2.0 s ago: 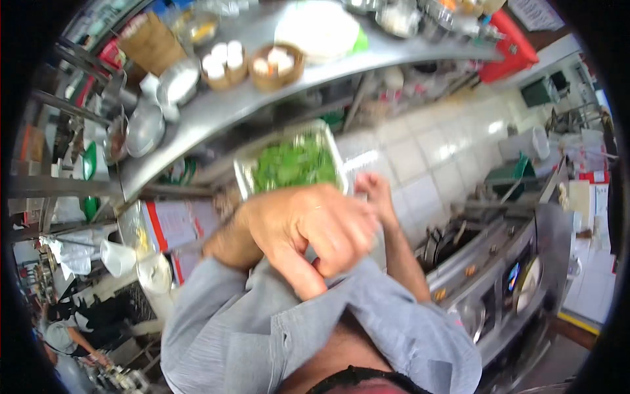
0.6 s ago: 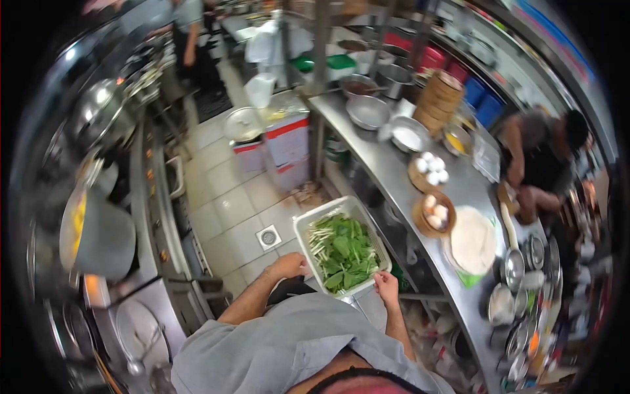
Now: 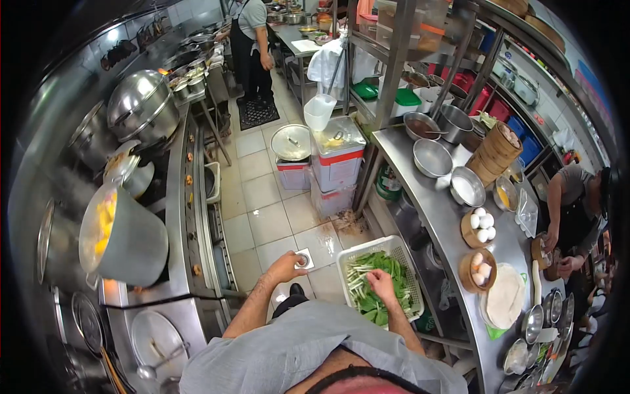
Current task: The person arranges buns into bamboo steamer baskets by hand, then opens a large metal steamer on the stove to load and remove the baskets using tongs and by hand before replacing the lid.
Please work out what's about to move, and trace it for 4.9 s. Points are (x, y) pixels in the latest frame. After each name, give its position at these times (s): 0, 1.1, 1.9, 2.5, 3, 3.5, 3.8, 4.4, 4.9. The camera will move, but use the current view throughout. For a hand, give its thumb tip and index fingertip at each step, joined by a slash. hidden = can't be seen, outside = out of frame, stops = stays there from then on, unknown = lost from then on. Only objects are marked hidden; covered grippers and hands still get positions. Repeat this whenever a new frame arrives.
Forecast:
left hand: (305, 275)/(301, 265) (240, 157)/(236, 154) (201, 199)/(200, 202) (176, 258)/(177, 265) (229, 183)/(227, 183) (266, 149)/(266, 147) (269, 169)/(269, 167) (282, 154)/(282, 153) (286, 146)/(284, 147)
right hand: (367, 274)/(367, 276) (335, 71)/(338, 72) (247, 82)/(248, 83) (220, 159)/(222, 161) (268, 119)/(271, 122) (344, 123)/(347, 126) (342, 93)/(346, 94) (335, 71)/(340, 71) (345, 91)/(351, 90)

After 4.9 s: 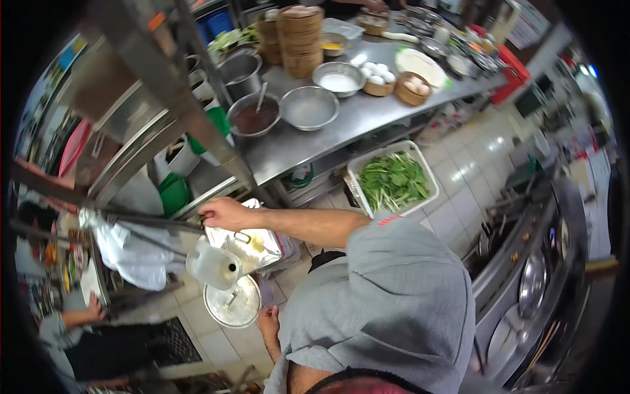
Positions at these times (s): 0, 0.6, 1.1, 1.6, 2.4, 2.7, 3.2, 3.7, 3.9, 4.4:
long metal tongs: (150, 237) (150, 237) (150, 237) (150, 237) (150, 237) (150, 237) (150, 237) (150, 237) (139, 234) (106, 219)
left hand: (276, 307)/(274, 309) (327, 262)/(326, 256) (538, 256)/(540, 260) (557, 244)/(554, 250) outside outside (278, 313)/(259, 306) (271, 296)/(254, 297) (252, 283)/(227, 286) (239, 279)/(214, 290)
right hand: (209, 224)/(203, 213) (349, 197)/(349, 188) (489, 221)/(490, 220) (500, 255)/(502, 256) (381, 187)/(380, 183) (320, 216)/(315, 211) (159, 222)/(156, 215) (148, 226)/(149, 217) (149, 221)/(146, 213) (117, 204)/(114, 198)

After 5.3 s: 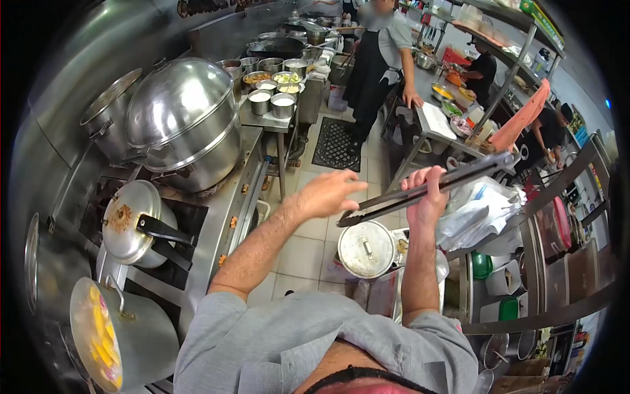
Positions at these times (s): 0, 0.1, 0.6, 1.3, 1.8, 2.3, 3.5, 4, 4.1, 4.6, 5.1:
long metal tongs: (431, 187) (418, 166) (429, 111) (326, 88) (314, 43) (251, 14) (236, 14) (306, 13) (316, 16) (333, 20) (333, 20)
domed steel steamer lid: (179, 106) (179, 106) (179, 106) (185, 102) (134, 95) (113, 113) (129, 98) (184, 96) (189, 104) (220, 67) (220, 67)
small bamboo basket of dumplings: hidden hidden hidden hidden (210, 69) (210, 69) (212, 46) (266, 52) (275, 56) (288, 60) (285, 59)
left hand: (356, 203)/(368, 181) (333, 174)/(340, 150) (183, 56)/(176, 46) (164, 61)/(157, 60) (102, 72)/(98, 74) (83, 87)/(80, 89) (95, 76)/(92, 77) (159, 56)/(151, 55) (165, 60)/(159, 59) (286, 86)/(300, 71) (284, 80)/(300, 68)
right hand: (436, 169)/(429, 176) (419, 150)/(412, 158) (453, 108)/(435, 98) (329, 79)/(317, 85) (329, 30)/(316, 34) outside/(246, 2) outside outside (308, 0)/(311, 3) (327, 5)/(330, 9) (329, 5)/(331, 9)

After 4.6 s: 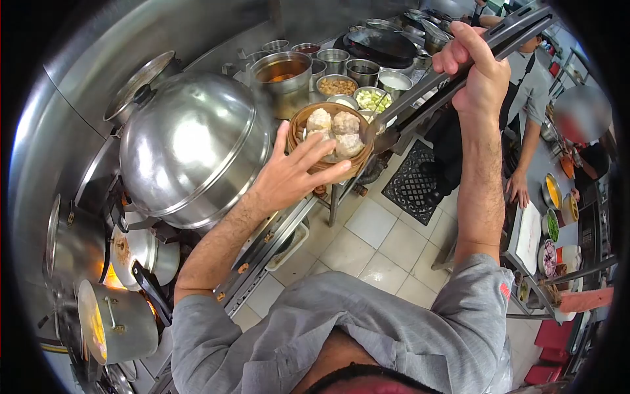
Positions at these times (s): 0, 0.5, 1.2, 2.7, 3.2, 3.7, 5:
long metal tongs: (463, 71) (465, 74) outside hidden hidden hidden hidden
small bamboo basket of dumplings: (332, 140) (324, 137) (409, 344) hidden hidden hidden hidden
left hand: (321, 182)/(351, 169) (317, 175)/(352, 165) (403, 318)/(435, 307) outside outside outside outside
right hand: (458, 25)/(462, 39) (463, 27)/(467, 42) outside unknown

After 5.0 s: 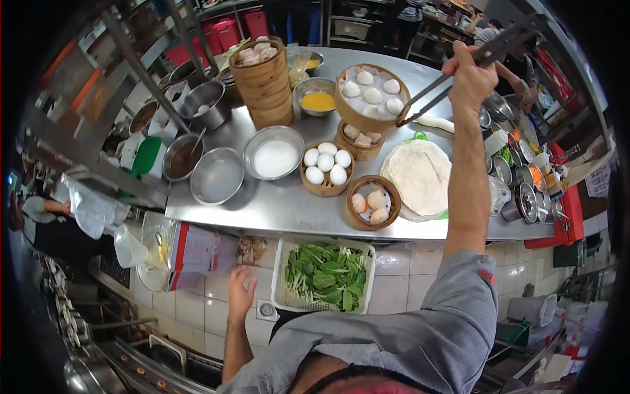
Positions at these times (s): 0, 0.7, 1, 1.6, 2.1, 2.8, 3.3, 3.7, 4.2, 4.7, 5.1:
long metal tongs: (469, 67) (99, 313) (68, 333) (58, 345) hidden hidden (44, 315) (44, 317) hidden hidden hidden
domed steel steamer lid: (87, 377) (87, 377) (87, 377) (87, 377) (87, 377) outside hidden hidden hidden hidden hidden
wide bamboo basket of white buns: (372, 97) (151, 291) (114, 332) (104, 377) (78, 357) (58, 335) (62, 336) stops
left hand: (254, 281)/(249, 273) (133, 327)/(125, 319) (113, 357)/(108, 354) unknown
right hand: (457, 41)/(464, 49) (77, 296)/(88, 305) (58, 329)/(64, 331) (63, 356)/(64, 353) unknown

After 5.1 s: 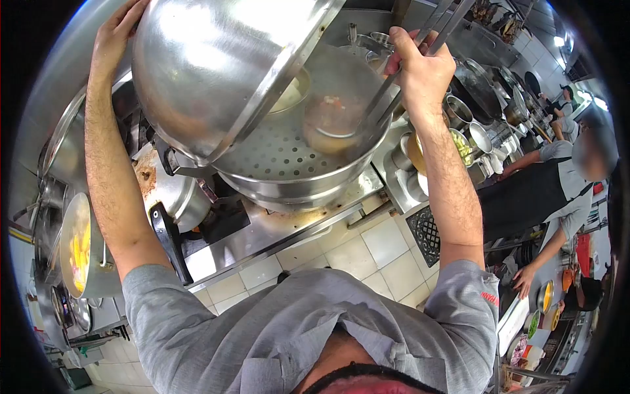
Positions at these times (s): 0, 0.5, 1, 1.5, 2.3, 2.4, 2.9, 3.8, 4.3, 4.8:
long metal tongs: (413, 61) (355, 72) (311, 58) (541, 126) (504, 149) (500, 150) (528, 137) (461, 50) (447, 58) (526, 93)
domed steel steamer lid: (224, 64) (218, 59) (210, 60) (180, 41) (167, 46) (167, 49) (181, 63) (217, 59) (199, 58) (173, 34)
wide bamboo basket of white buns: (417, 153) (417, 153) (417, 153) (417, 153) (417, 153) (457, 151) (462, 134) (330, 104) (323, 114) (468, 95)
small bamboo basket with meat dish: (334, 122) (281, 149) (252, 149) stops
left hand: (137, 7)/outside (130, 9)/(139, 0) (134, 6)/outside (124, 16)/(130, 7) (116, 20)/(120, 13) (115, 21)/(120, 13) (124, 14)/(131, 7) (132, 9)/(139, 0) (118, 19)/(125, 10) (107, 29)/(113, 20)
right hand: (396, 30)/(401, 43) (320, 41)/(334, 50) (280, 47)/(292, 55) unknown

